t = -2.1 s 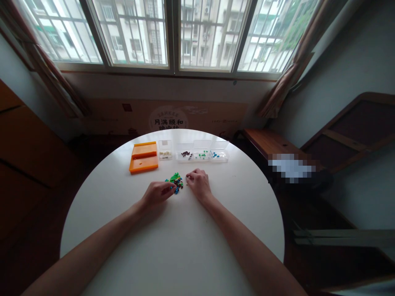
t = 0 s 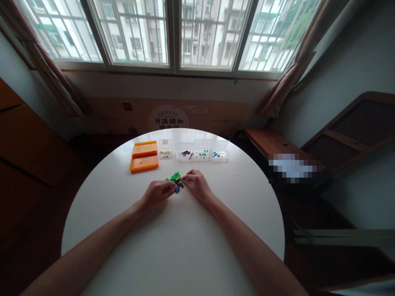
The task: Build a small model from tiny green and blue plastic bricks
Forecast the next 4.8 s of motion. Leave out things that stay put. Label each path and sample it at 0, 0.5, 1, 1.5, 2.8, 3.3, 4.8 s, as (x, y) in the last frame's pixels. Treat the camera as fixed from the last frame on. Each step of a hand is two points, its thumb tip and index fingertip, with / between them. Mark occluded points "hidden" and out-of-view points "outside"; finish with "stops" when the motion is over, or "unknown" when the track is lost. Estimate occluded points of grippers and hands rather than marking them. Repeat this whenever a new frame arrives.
tiny green brick: (183, 178) (183, 177) (184, 178) (184, 178) (178, 187) (177, 187) hidden
right hand: (183, 181)/(181, 180) (184, 179)/(182, 178) (185, 179)/(183, 179) (184, 180)/(182, 179) (178, 189)/(178, 187) stops

